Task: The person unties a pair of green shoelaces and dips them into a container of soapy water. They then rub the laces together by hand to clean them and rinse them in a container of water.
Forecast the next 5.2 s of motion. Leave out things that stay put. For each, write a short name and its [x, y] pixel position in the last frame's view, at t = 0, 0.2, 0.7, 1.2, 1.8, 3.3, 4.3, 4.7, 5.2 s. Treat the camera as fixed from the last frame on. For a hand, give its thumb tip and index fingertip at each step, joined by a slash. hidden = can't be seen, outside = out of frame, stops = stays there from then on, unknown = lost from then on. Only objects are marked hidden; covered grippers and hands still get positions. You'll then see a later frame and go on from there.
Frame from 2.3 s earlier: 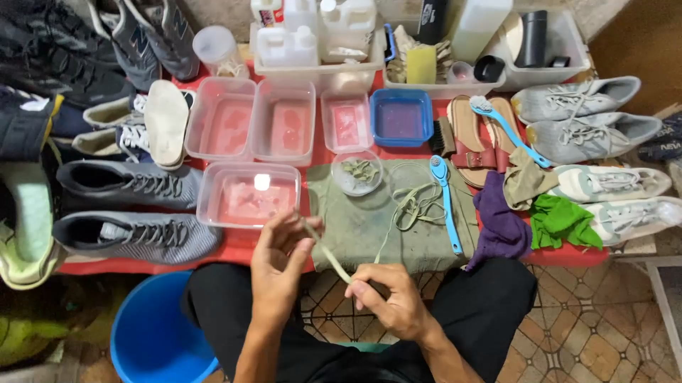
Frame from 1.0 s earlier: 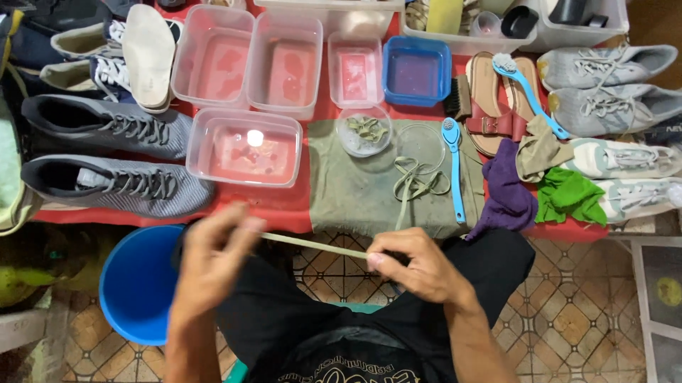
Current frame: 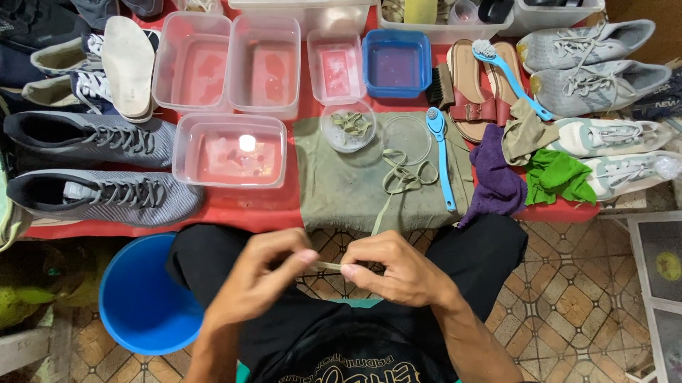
pale green shoelace: [362, 250] [343, 249] [353, 243] [327, 252] [348, 256] [333, 279] [330, 262] [309, 280] [304, 270]
left hand: [316, 254]/[306, 274] [246, 228]/[240, 254] [342, 258]/[343, 261] [262, 231]/[264, 245] [336, 273]/[341, 270] [298, 268]/[290, 281] [334, 292]/[334, 284] [280, 284]/[279, 293] [303, 273]/[315, 261]
right hand: [340, 269]/[353, 282] [371, 252]/[378, 269] [343, 263]/[363, 277] [363, 258]/[370, 277] [339, 276]/[354, 290] [345, 284]/[358, 300] [327, 291]/[347, 307] [342, 299]/[359, 310] [335, 288]/[347, 307]

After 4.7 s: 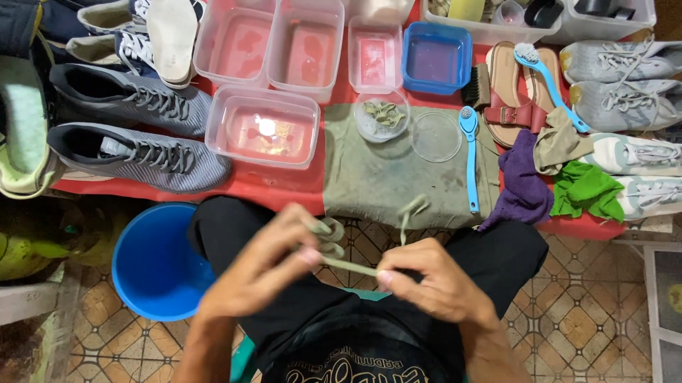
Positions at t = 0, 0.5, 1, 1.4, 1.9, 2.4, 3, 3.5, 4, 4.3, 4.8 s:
pale green shoelace: [343, 255] [337, 246] [351, 242] [342, 237] [366, 251] [340, 240] [369, 250] [360, 229] [372, 252] [330, 233] [340, 235]
left hand: [318, 254]/[312, 264] [338, 247]/[348, 238] [346, 255]/[343, 265] [321, 234]/[316, 241] [382, 255]/[372, 264] [329, 232]/[323, 242] [378, 258]/[374, 274] [366, 239]/[362, 223] [375, 259]/[362, 275] [325, 246]/[316, 259] [341, 241]/[331, 257]
right hand: [375, 278]/[388, 292] [367, 267]/[375, 287] [370, 267]/[377, 285] [389, 261]/[396, 283] [377, 258]/[384, 277] [404, 261]/[410, 282] [376, 268]/[383, 286] [393, 256]/[398, 277] [383, 265]/[389, 284] [391, 240]/[393, 259] [372, 266]/[372, 255]

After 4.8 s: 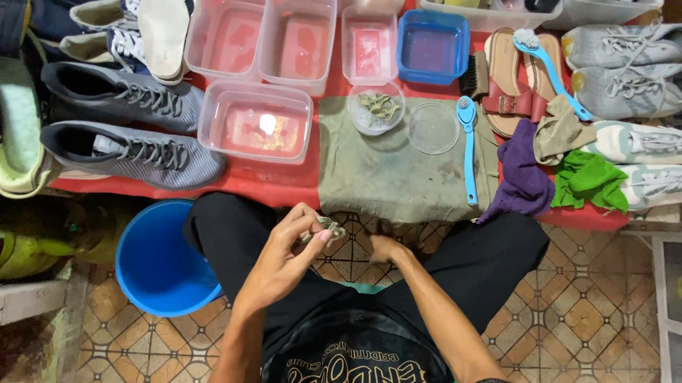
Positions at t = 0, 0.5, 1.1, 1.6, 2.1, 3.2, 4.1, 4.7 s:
pale green shoelace: [328, 229] [337, 238] [367, 235] [360, 263] [351, 216] [353, 314] [319, 275] [337, 276]
left hand: [330, 235]/[320, 252] [340, 241]/[331, 256] [334, 247]/[332, 245] [352, 277]/[353, 279] [304, 242]/[308, 239] [351, 316]/[365, 242] [250, 247]/[238, 252] [309, 309]/[302, 309]
right hand: [371, 259]/[371, 248] [352, 253]/[351, 260] [462, 246]/[461, 243] [435, 265]/[429, 245] [393, 268]/[379, 243] outside [447, 305]/[433, 303] [373, 285]/[367, 269]

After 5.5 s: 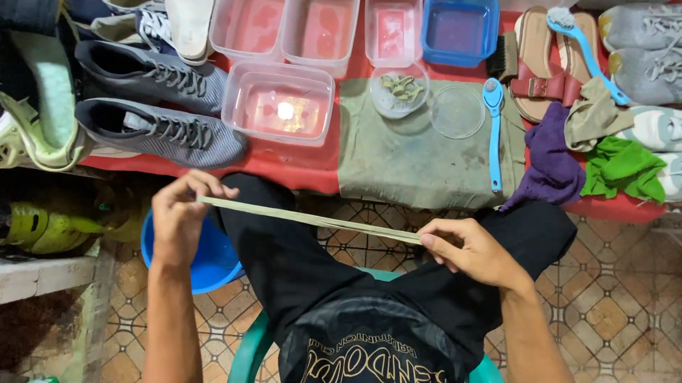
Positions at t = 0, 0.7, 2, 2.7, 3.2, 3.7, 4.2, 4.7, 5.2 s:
pale green shoelace: [314, 220] [331, 221] [424, 205] [372, 215] [374, 215] [384, 232] [379, 234] [111, 117] [52, 87]
left hand: [203, 203]/[201, 204] [230, 200]/[231, 194] [371, 221]/[420, 253] [350, 189]/[359, 170] [357, 193]/[383, 180] [359, 209]/[368, 178] [367, 225]/[388, 225] [97, 135]/[129, 131] outside
right hand: [422, 235]/[418, 249] [432, 238]/[432, 248] [459, 209]/[457, 187] [401, 255]/[401, 249] [375, 248]/[394, 210] [387, 245]/[367, 245] [377, 240]/[360, 252] [347, 247]/[334, 258] [362, 247]/[351, 260]

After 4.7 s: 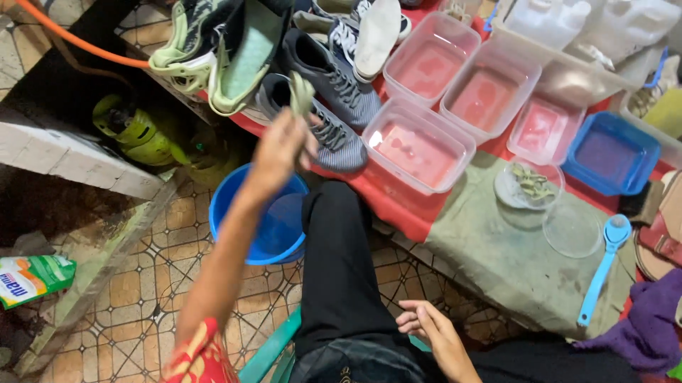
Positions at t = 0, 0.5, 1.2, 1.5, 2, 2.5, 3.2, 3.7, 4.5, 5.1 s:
pale green shoelace: [300, 104] [257, 58] stops
pale green shoelace: [532, 183] [532, 183] [532, 183] [532, 183] [532, 183] [532, 183] [526, 178] [525, 182] [565, 164] [616, 161]
left hand: [303, 120]/[318, 125] [239, 43]/[234, 7] [356, 223]/[343, 190] [357, 224]/[343, 190] [357, 227]/[345, 192] [357, 225]/[346, 191] [357, 224]/[345, 191] [357, 225]/[346, 191] [408, 223]/[411, 212] outside
right hand: [419, 303]/[397, 306] [425, 309]/[406, 315] [462, 302]/[452, 304] [465, 304]/[457, 304] [457, 290]/[448, 284] [517, 193]/[534, 186] [542, 191]/[532, 165] [553, 186]/[532, 179] [629, 128]/[629, 148] outside

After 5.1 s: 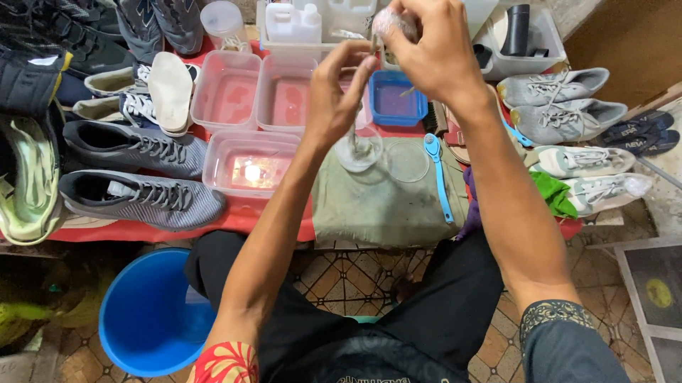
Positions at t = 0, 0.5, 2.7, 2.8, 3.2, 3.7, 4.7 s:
pale green shoelace: [360, 106] [366, 99] [384, 76] [387, 76] [389, 83] [394, 99] [385, 108]
left hand: [375, 59]/[376, 53] [368, 100]/[369, 96] [371, 116]/[369, 112] [363, 127]/[367, 124] [350, 121]/[367, 112] [440, 21]/outside [381, 84]/[379, 104]
right hand: [387, 22]/[399, 33] outside/[449, 17] unknown

